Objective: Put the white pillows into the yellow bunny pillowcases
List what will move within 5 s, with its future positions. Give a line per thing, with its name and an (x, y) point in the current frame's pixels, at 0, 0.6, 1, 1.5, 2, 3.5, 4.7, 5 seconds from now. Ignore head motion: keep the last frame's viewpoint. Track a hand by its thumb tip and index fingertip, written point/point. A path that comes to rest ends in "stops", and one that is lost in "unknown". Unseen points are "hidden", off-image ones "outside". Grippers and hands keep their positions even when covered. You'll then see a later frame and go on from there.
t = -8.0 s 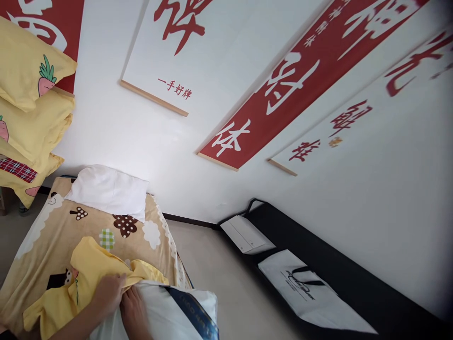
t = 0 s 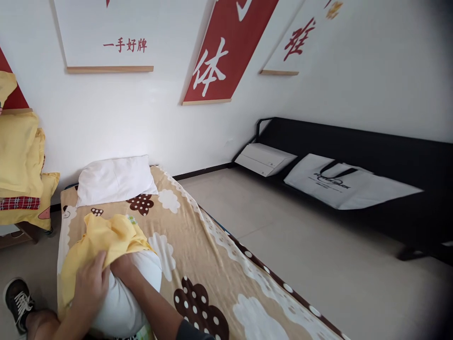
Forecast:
white pillow: (127, 295) (121, 303) (120, 298) (108, 275) (102, 267) (135, 287) (124, 256) (131, 267)
yellow bunny pillowcase: (103, 244) (96, 249) (90, 248) (102, 228) (103, 218) (179, 264) (147, 295) (146, 307)
left hand: (102, 260)/(105, 254) (102, 254)/(110, 251) (113, 247)/(113, 251) (117, 236)/(117, 247) (102, 227)/(102, 236) (104, 264)/(106, 266) unknown
right hand: (103, 254)/(100, 251) (133, 302)/(135, 276) (139, 327)/(133, 298) (129, 243)/(123, 244) (104, 268)/(106, 241) (131, 267)/(126, 251) (164, 270)/(182, 270) (174, 280)/(195, 294)

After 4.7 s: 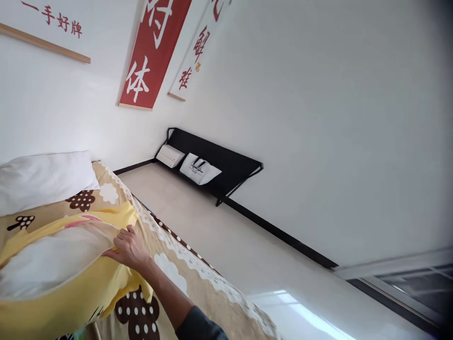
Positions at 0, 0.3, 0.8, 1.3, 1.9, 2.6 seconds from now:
white pillow: (57, 260) (65, 268) (65, 282) (62, 280) (77, 266) (82, 263)
yellow bunny pillowcase: (81, 288) (81, 301) (88, 303) (83, 306) (89, 297) (92, 290)
right hand: (98, 257)/(113, 251) (107, 263)/(123, 266) (98, 282)/(107, 280) (84, 288)/(80, 267) (124, 258)/(120, 253) (125, 243)/(118, 244)

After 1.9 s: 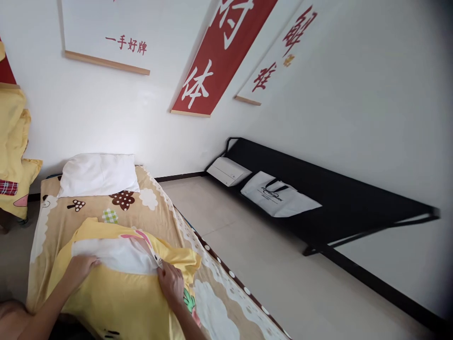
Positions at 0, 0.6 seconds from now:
yellow bunny pillowcase: (124, 288) (131, 281)
left hand: (99, 261)/(94, 270) (115, 259)/(111, 266)
right hand: (162, 267)/(157, 261) (168, 250)/(160, 249)

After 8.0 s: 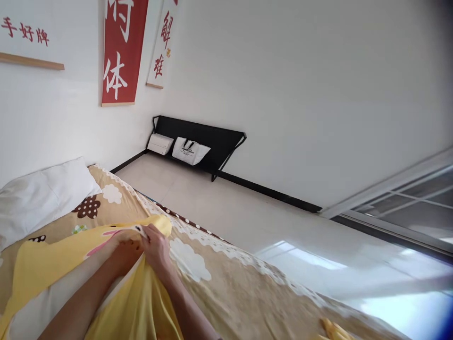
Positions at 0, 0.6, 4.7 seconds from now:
white pillow: (60, 297) (88, 300) (120, 209)
yellow bunny pillowcase: (106, 288) (120, 314) (132, 226)
left hand: (139, 253)/(137, 254) (167, 265)/(176, 258) unknown
right hand: (142, 232)/(139, 239) (171, 247)/(168, 247) (164, 235)/(165, 243)

